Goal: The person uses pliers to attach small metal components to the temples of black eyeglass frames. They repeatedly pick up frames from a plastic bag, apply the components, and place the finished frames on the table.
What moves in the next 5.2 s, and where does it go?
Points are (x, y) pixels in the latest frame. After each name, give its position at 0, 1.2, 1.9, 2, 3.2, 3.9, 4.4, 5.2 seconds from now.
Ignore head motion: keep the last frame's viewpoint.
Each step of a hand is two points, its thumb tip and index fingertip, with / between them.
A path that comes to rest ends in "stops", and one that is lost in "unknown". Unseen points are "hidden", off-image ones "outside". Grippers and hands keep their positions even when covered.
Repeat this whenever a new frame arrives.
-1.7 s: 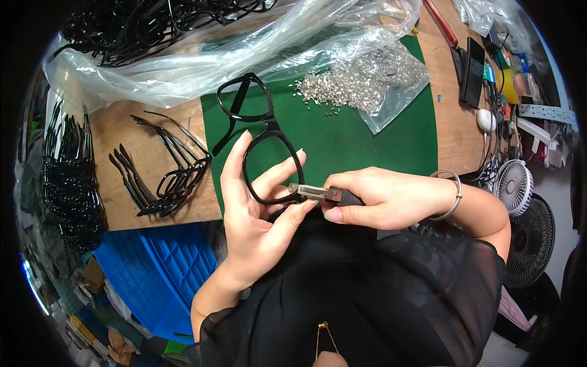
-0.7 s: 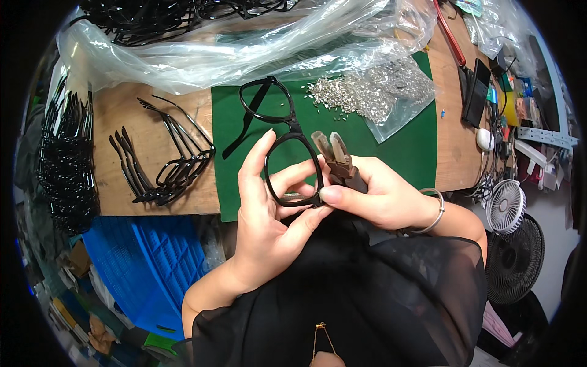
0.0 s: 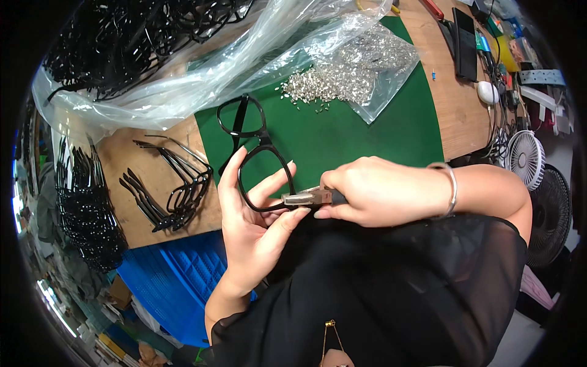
pliers with dark handles: (323, 196) (319, 106) (331, 150) (326, 146) (324, 213) (329, 166) (319, 161) (323, 132)
black eyeglass frame: (264, 139) (302, 189) (301, 190) (299, 190) (283, 228) (192, 188) (162, 214) hidden
small stack of black eyeglass frames: (188, 187) (188, 187) (188, 187) (188, 187) (188, 187) (187, 184) (160, 208) (151, 212)
left hand: (300, 210)/(241, 151) (319, 212)/(305, 185) (329, 209)/(304, 180) (329, 211)/(305, 181) (302, 251)/(302, 232) (201, 195)/(179, 173) (163, 226)/(145, 204) (187, 28)/(186, 32)
right hand: (327, 214)/(343, 200) (327, 118)/(332, 111) (305, 174)/(311, 170) (303, 172)/(310, 170) (322, 216)/(319, 201) (325, 184)/(321, 168) (320, 178)/(316, 161) (332, 139)/(324, 109)

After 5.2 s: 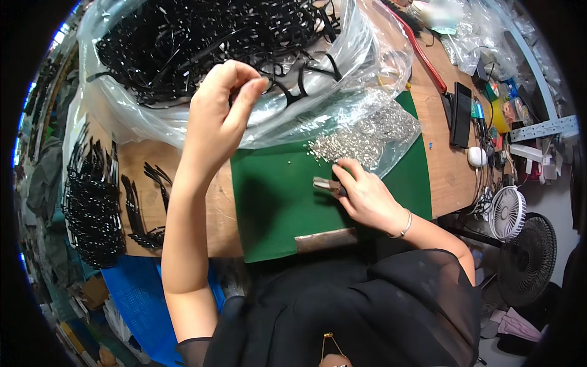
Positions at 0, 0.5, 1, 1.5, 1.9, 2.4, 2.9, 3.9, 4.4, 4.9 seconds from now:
pliers with dark handles: (336, 187) (344, 177) (336, 183) (355, 210) (354, 205) (350, 204) (345, 237) (340, 181) (344, 194) (341, 203)
black eyeglass frame: (298, 79) (263, 194) (282, 193) (289, 187) (285, 188) (285, 193) (292, 191) (285, 223) (298, 231) (313, 235)
left hand: (258, 82)/(254, 84) (287, 243)/(244, 201) (315, 246)/(264, 195) (334, 231)/(280, 198) (335, 228)/(274, 201) (329, 229)/(272, 205) (325, 250)/(269, 194) (305, 263)/(269, 223) (308, 252)/(308, 245) (332, 255)/(318, 227)
right hand: (341, 194)/(339, 169) (348, 190)/(348, 177) (346, 189)/(345, 179) (332, 223)/(335, 218) (332, 223)/(334, 213) (328, 225)/(328, 213) (341, 256)/(339, 244) (343, 189)/(345, 183) (340, 208)/(342, 201) (322, 219)/(325, 216)

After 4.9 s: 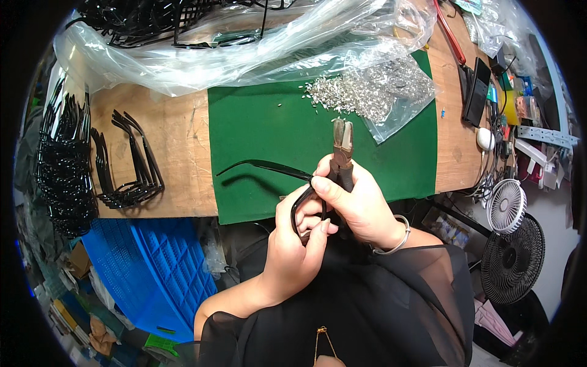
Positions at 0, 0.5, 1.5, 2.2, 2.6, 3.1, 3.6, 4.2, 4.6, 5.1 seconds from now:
pliers with dark handles: (342, 160) (341, 215) (322, 196) (346, 184) (364, 139) (341, 133) (397, 163) (373, 166) (351, 212) (342, 192)
black eyeglass frame: (305, 196) (287, 226) (267, 207) (201, 180) stops
black eyeglass frame: (218, 45) (218, 45) (218, 45) (225, 44) (264, 98) (298, 141) (325, 116) (315, 121) (305, 137) (305, 131)
left hand: (324, 223)/(310, 187) (306, 261)/(299, 218) (274, 226)/(279, 201) (198, 46)/(196, 39) (228, 195)/(222, 123) (330, 228)/(268, 136) (354, 189)/(317, 124) (345, 198)/(294, 128) (330, 224)/(280, 139) (323, 215)/(280, 129)
right hand: (317, 178)/(320, 174) (330, 226)/(329, 210) (328, 205)/(330, 188) (339, 194)/(343, 179) (362, 151)/(365, 144) (342, 144)/(351, 139) (364, 178)/(368, 171) (347, 191)/(334, 164) (347, 236)/(349, 216) (351, 212)/(349, 190)

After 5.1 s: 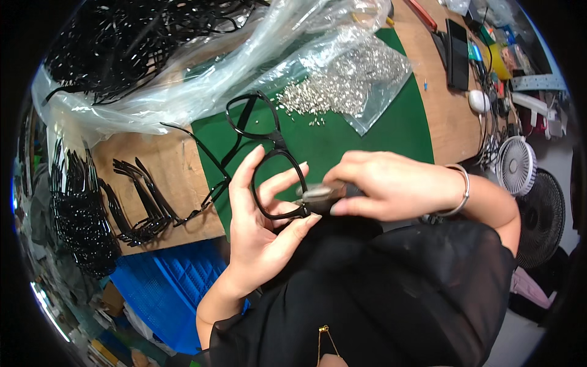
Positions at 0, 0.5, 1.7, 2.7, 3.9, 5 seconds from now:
pliers with dark handles: (330, 193) (334, 143) (348, 153) (327, 226) (348, 171) (335, 127)
black eyeglass frame: (279, 143) (291, 221) (317, 194) (293, 242) (196, 185) (196, 185)
left hand: (312, 218)/(255, 146) (312, 276)/(273, 221) (342, 219)/(322, 185) (311, 266)/(308, 237) (225, 159)/(201, 134) (301, 242)/(248, 192)
right hand: (341, 210)/(338, 189) (342, 154)/(337, 127) (325, 179)/(329, 176) (333, 236)/(328, 220) (340, 189)/(343, 174) (342, 137)/(342, 129)

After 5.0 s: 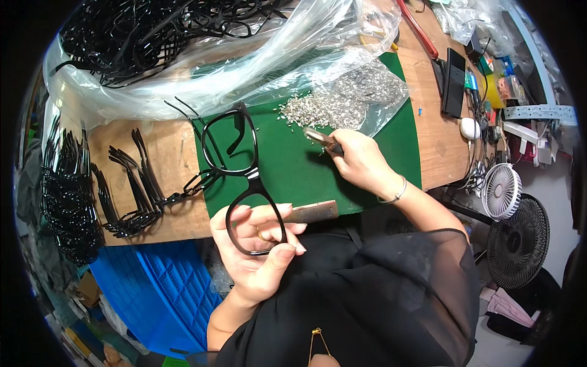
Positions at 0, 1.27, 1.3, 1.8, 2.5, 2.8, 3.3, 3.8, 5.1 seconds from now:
pliers with dark handles: (328, 142) (354, 179) (354, 182) (329, 228) (318, 171) (332, 157) (332, 157) (333, 178) (313, 237)
black eyeglass frame: (254, 181) (305, 148) (300, 150) (286, 163) (295, 166) (282, 227) (297, 232) (295, 218) (277, 248)
left hand: (293, 246)/(245, 196) (335, 218)/(278, 156) (332, 221)/(273, 158) (313, 237)/(252, 164) (309, 250)/(259, 170) (302, 275)/(255, 209) (308, 260)/(301, 255) (321, 247)/(300, 209) (288, 270)/(292, 249)
right hand: (334, 153)/(335, 145) (333, 211)/(327, 198) (332, 214)/(324, 199) (331, 248)/(333, 227) (327, 182)/(322, 149) (336, 168)/(335, 154) (324, 171)/(330, 163) (305, 204)/(313, 194) (310, 234)/(317, 223)

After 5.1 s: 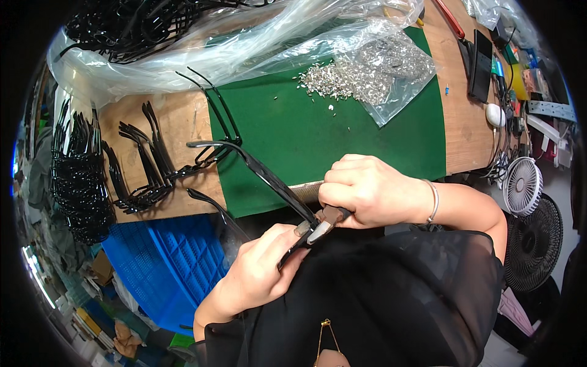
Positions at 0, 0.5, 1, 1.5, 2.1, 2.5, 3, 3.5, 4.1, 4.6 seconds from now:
pliers with dark handles: (330, 217) (337, 154) (353, 145) (361, 159) (343, 141) (367, 123) (352, 132) (391, 144) (389, 146) (363, 193)
black eyeglass frame: (290, 228) (224, 189) (182, 157) stops
black eyeglass frame: hidden hidden hidden outside (259, 66) (294, 151) (283, 150) (310, 119) (332, 115) (304, 127)
left hand: (301, 251)/(307, 229) (260, 202)/(261, 178) (214, 160)/(201, 139) outside (175, 132)/(192, 105) (328, 238)/(251, 147) (329, 229)/(251, 148) (357, 193)/(292, 125) (369, 190)/(311, 117) (338, 211)/(277, 127)
right hand: (328, 212)/(336, 201) (328, 177)/(331, 162) (336, 162)/(332, 157) (336, 167)/(338, 164) (354, 153)/(351, 128) (366, 137)/(369, 126) (362, 142)/(360, 130) (370, 165)/(374, 159) (360, 183)/(358, 173) (357, 214)/(354, 197)

